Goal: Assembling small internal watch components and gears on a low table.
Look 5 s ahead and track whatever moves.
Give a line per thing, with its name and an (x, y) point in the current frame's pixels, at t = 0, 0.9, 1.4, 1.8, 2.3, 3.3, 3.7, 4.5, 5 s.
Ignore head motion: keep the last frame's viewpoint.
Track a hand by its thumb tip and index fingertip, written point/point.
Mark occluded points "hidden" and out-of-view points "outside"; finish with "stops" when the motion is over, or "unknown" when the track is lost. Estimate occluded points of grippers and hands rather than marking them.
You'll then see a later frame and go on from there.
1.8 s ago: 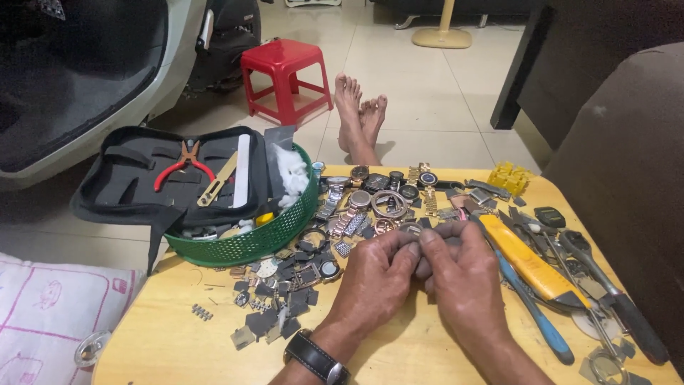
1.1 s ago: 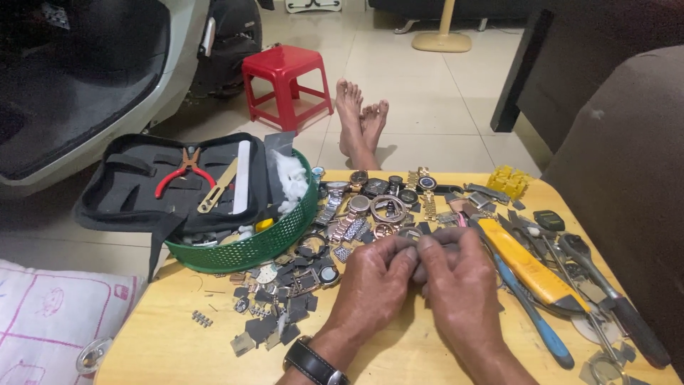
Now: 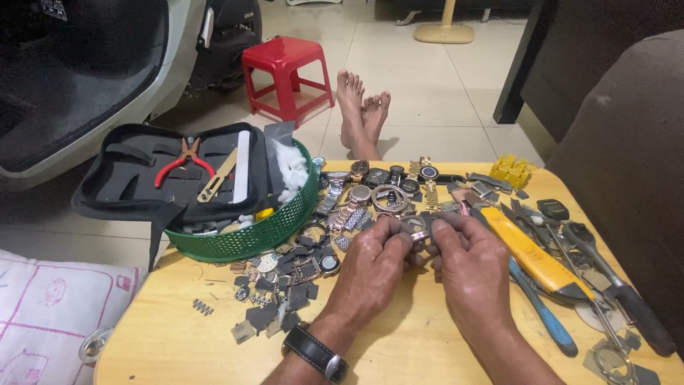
left hand: (402, 238)/(418, 246) (409, 236)/(419, 244) (414, 241)/(423, 245) (411, 238)/(420, 242) (415, 241)/(423, 243) (417, 241)/(422, 258) (404, 230)/(420, 237) (411, 239)/(421, 244) (413, 239)/(427, 245)

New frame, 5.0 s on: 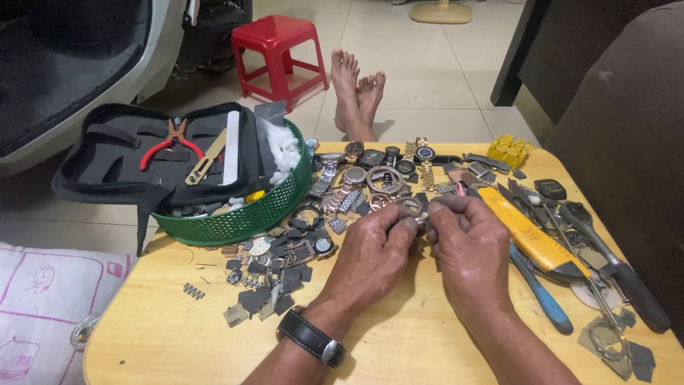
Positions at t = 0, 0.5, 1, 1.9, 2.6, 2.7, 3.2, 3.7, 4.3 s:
left hand: (409, 225)/(424, 230) (407, 225)/(422, 229) (415, 228)/(427, 232) (415, 232)/(427, 233) (405, 220)/(415, 219) (403, 218)/(416, 218) (411, 219)/(415, 229) (412, 223)/(415, 232) (410, 221)/(411, 234)
right hand: (433, 212)/(433, 200) (429, 216)/(431, 203) (433, 212)/(433, 201) (435, 211)/(436, 205) (433, 217)/(436, 207) (442, 208)/(446, 201) (429, 214)/(433, 205) stops

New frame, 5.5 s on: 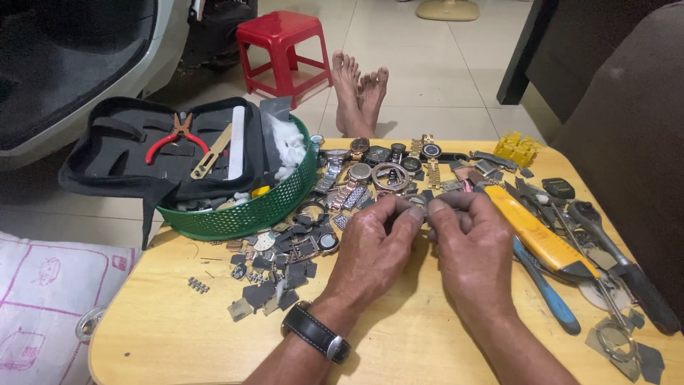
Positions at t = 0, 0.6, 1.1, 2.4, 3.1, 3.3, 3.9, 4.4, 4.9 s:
right hand: (435, 212)/(439, 200) (438, 206)/(440, 197) (439, 205)/(440, 199) (447, 196)/(447, 192) (438, 208)/(439, 200) (433, 211)/(437, 200) (432, 212)/(433, 203) (436, 210)/(439, 201) (435, 207)/(438, 201)

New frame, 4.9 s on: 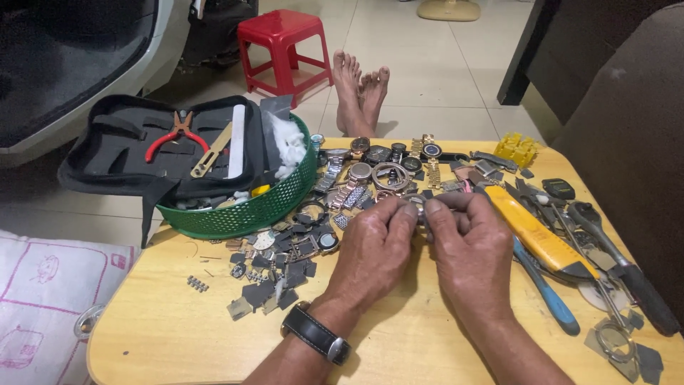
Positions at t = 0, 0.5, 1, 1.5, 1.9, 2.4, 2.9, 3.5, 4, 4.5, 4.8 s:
small folded piece of grey sandpaper: (424, 209) (431, 207) (436, 207) (430, 208) (424, 212) (425, 211) (430, 205) (440, 205) (433, 205) (434, 203) (426, 207)
right hand: (435, 206)/(438, 200) (441, 201)/(443, 199) (448, 200)/(448, 198) (437, 202)/(440, 198) (429, 212)/(429, 203) (430, 213)/(431, 202) (436, 201)/(437, 199) (453, 199)/(452, 197) (440, 202)/(441, 199) (443, 201)/(442, 197) (433, 205)/(432, 200)

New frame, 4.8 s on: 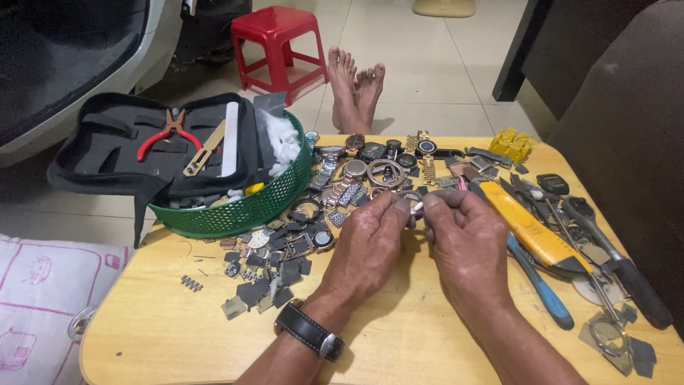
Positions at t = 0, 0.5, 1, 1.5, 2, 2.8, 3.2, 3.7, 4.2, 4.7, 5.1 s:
left hand: (397, 204)/(416, 223) (401, 199)/(417, 225) (414, 208)/(420, 227) (410, 203)/(421, 230) (406, 203)/(416, 231) (404, 204)/(421, 224) (400, 201)/(415, 222) (397, 198)/(414, 225) (408, 205)/(420, 228) stops

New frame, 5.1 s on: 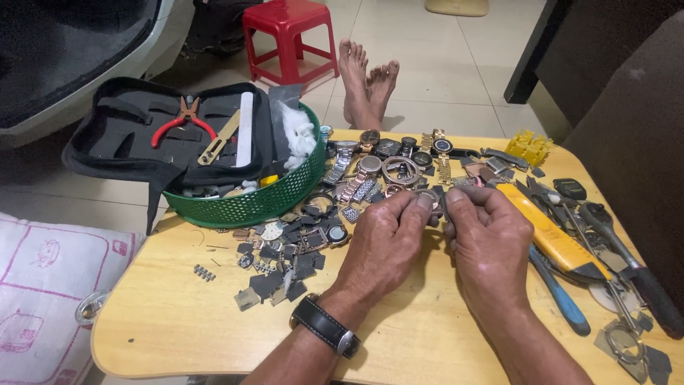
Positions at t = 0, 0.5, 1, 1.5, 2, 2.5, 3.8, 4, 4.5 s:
small metal watch case: (431, 204) (436, 209) (436, 208) (431, 203) (432, 202) (431, 203) (439, 206) (444, 209) (441, 212)
left hand: (420, 201)/(431, 224) (418, 202)/(433, 222) (422, 200)/(433, 225) (422, 196)/(433, 227) (426, 204)/(425, 230) (422, 202)/(427, 227) (428, 206)/(444, 219) (440, 211)/(437, 225) (432, 210)/(441, 226)
right hand: (456, 194)/(456, 190) (456, 194)/(455, 189) (453, 197)/(452, 192) (444, 202)/(443, 197) (439, 206)/(440, 197) (439, 206)/(438, 199) (462, 192)/(461, 190) (458, 198)/(460, 191) (455, 198)/(453, 192)

